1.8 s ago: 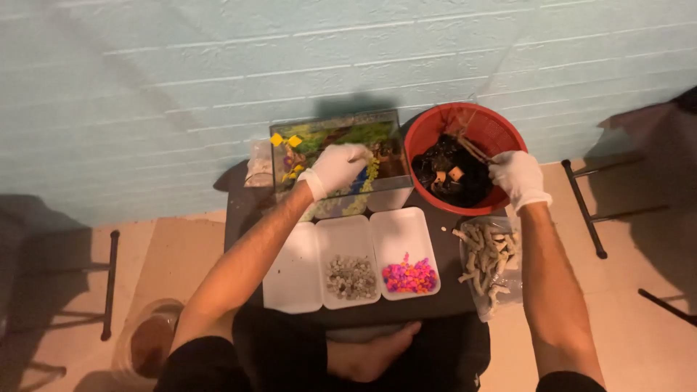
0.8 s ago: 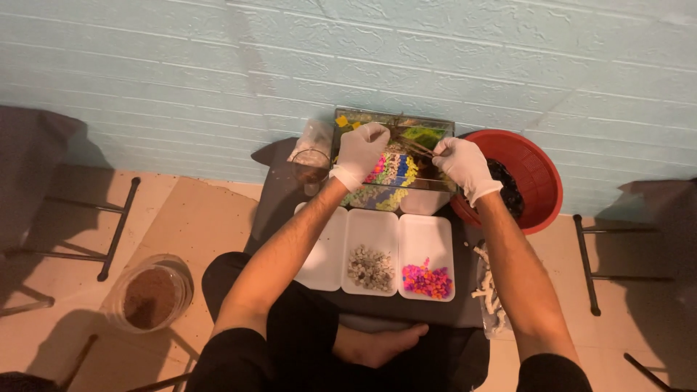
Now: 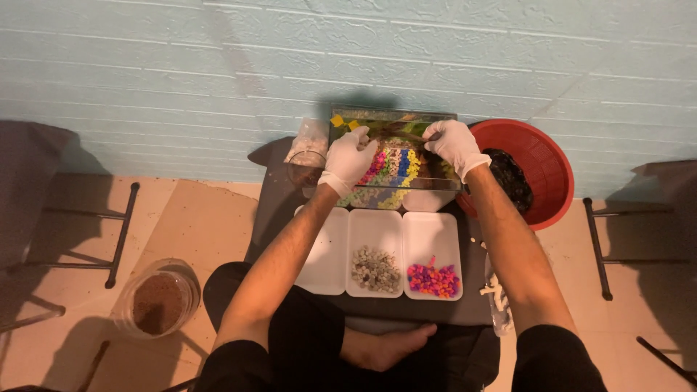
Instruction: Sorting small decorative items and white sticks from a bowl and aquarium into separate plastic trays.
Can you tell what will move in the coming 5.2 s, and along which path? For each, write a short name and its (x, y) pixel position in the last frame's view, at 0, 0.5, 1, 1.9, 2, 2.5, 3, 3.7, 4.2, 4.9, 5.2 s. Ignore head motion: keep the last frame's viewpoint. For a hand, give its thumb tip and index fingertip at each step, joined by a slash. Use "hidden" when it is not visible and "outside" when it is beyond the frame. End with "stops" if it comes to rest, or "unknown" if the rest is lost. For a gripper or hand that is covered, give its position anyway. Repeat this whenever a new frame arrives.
brown branching twig: (396, 136) (394, 144) (404, 144) (414, 152) (412, 154) hidden hidden hidden hidden hidden hidden
left hand: (374, 141)/(366, 128) (373, 156)/(369, 152) (389, 154)/(383, 152) (394, 160)/(390, 164) (391, 161)/(387, 165) (390, 163)/(385, 167) (389, 163)/(382, 166) (412, 148)/(404, 156) (417, 149)/(418, 146) (407, 154)/(402, 148) (406, 157)/(400, 148)
right hand: (426, 149)/(423, 140) (415, 158)/(413, 145) (419, 157)/(417, 152) (433, 148)/(432, 146) (431, 148)/(431, 145) (431, 144)/(430, 144) (431, 142)/(430, 142) (436, 140)/(434, 140) (511, 139)/(508, 133) (463, 202)/(466, 197) (461, 212)/(463, 206)

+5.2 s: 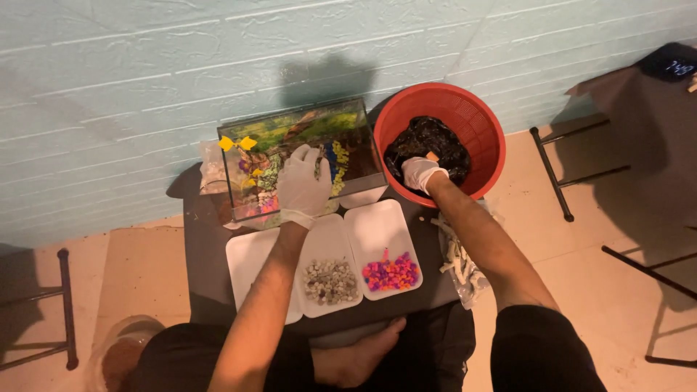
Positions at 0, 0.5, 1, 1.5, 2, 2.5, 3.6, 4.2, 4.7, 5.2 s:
short white coral piece: hidden hidden hidden hidden hidden hidden (385, 239) (344, 183) (325, 154) hidden
left hand: (325, 161)/(318, 152) (328, 163)/(322, 154) (330, 161)/(324, 151) (357, 186)/(360, 180) (411, 233)/(403, 245) (412, 241)/(409, 236) (375, 222)/(375, 214) (326, 187)/(328, 174) (232, 210)/(223, 194) (191, 235)/(188, 223)
right hand: (412, 187)/(413, 180) (431, 157)/(422, 160) (435, 160)/(428, 155) (495, 203)/(496, 197) (479, 245)/(481, 241) (480, 251)/(481, 234) (393, 240)/(387, 223) (342, 198)/(346, 175) (334, 163)/(335, 152) (333, 169)/(340, 162)

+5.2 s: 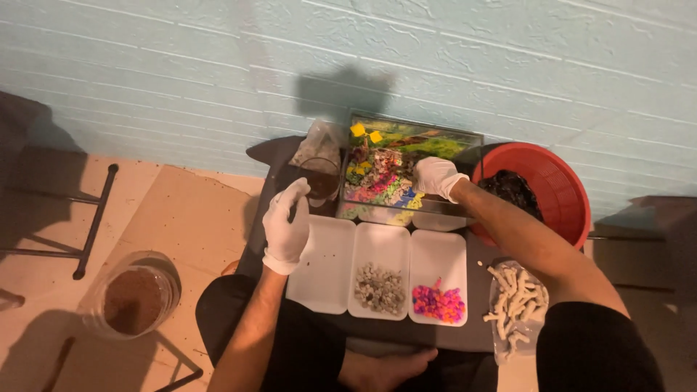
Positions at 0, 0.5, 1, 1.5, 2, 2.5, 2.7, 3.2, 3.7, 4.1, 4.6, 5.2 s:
long white coral stick: hidden hidden hidden hidden hidden hidden hidden hidden hidden (525, 308) (519, 301) (466, 287)
left hand: (301, 199)/(306, 187) (297, 199)/(297, 185) (303, 200)/(301, 184) (307, 201)/(305, 184) (310, 204)/(311, 190) (357, 220)/(361, 212) (389, 232)/(397, 226) (441, 271)/(447, 267) (441, 280)/(446, 274) (443, 282)/(451, 274) (473, 287)/(477, 270) (469, 269)/(473, 258)
right hand: (413, 187)/(419, 183) (407, 192)/(415, 186) (404, 194)/(413, 185) (406, 194)/(414, 187) (415, 167)/(421, 164) (486, 202)/(485, 197) (514, 238)/(513, 231) (523, 294)/(523, 294) (515, 295)/(513, 294) (530, 306)/(531, 301) (523, 324)/(526, 308) (476, 303)/(473, 288)

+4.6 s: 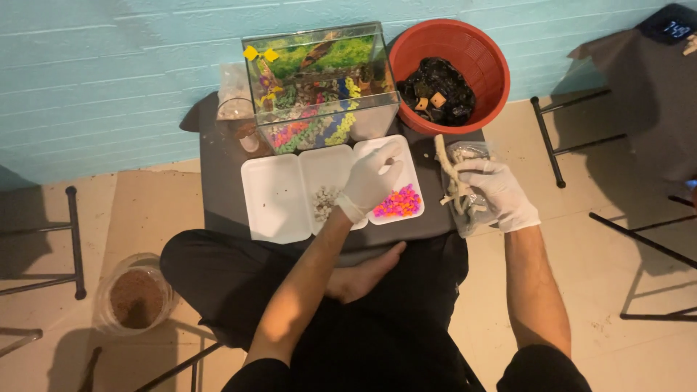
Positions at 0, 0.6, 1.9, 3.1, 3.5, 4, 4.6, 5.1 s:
long white coral stick: (446, 164) (389, 165) (326, 101) (326, 124) (329, 125) (326, 118) (324, 109) (324, 109)
left hand: (399, 164)/(399, 148) (386, 146)/(390, 136) (280, 101)/(268, 81) stops
right hand: (454, 182)/(455, 169) (403, 175)/(399, 164) (341, 100)/(342, 99) (338, 123)/(340, 120) (336, 125)/(337, 123) (327, 119)/(329, 116) (326, 89)/(332, 90) (323, 87)/(327, 90)

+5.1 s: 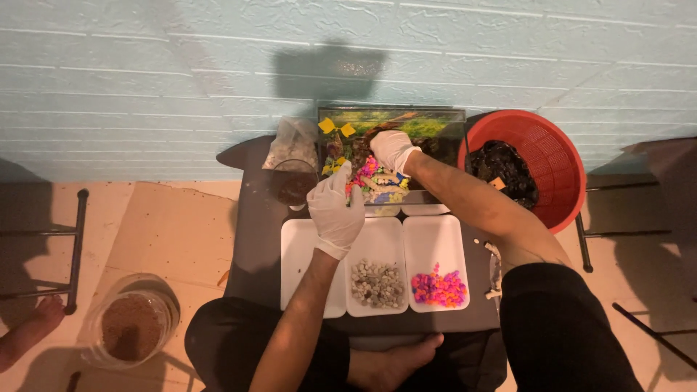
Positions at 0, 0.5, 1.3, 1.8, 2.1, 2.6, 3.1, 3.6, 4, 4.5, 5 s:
brown branching twig: (365, 143) (366, 143) (377, 149) (378, 159) stops
left hand: (355, 189)/(348, 165) (356, 187)/(349, 163) (357, 188)/(349, 164) (362, 192)/(359, 172) (375, 199)/(377, 184) (435, 243)/(440, 236) (473, 281)/(475, 275) (474, 286)/(476, 276) (474, 288)/(475, 280) (466, 288)/(468, 280) (462, 289)/(464, 279)
right hand: (383, 151)/(385, 154) (380, 157)/(385, 152) (387, 154)/(395, 148) (446, 163)/(444, 157) (495, 218)/(492, 211) (536, 278)/(536, 270) (520, 278)/(519, 273) (504, 264)/(504, 260) (517, 275)/(517, 269) (502, 301)/(505, 299) (507, 301)/(510, 299)

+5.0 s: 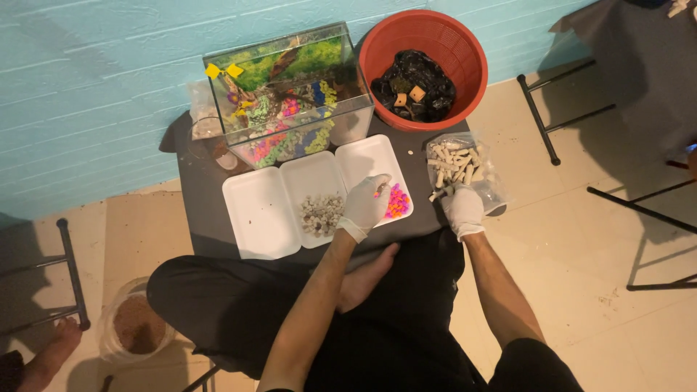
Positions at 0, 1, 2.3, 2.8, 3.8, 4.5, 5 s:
small white coral stick: (439, 194) (386, 170) hidden hidden hidden hidden hidden
left hand: (389, 187)/(390, 179) (387, 165)/(386, 155) (248, 112)/(238, 92) (240, 110)/(232, 93) (239, 111)/(233, 95) (242, 114)/(236, 96) (237, 108)/(233, 92)
right hand: (445, 193)/(450, 191) (386, 172)/(386, 161) (315, 87)/(318, 86) (311, 91)/(317, 95) (296, 105)/(303, 105) (303, 118)/(309, 111) (303, 116)/(304, 110)

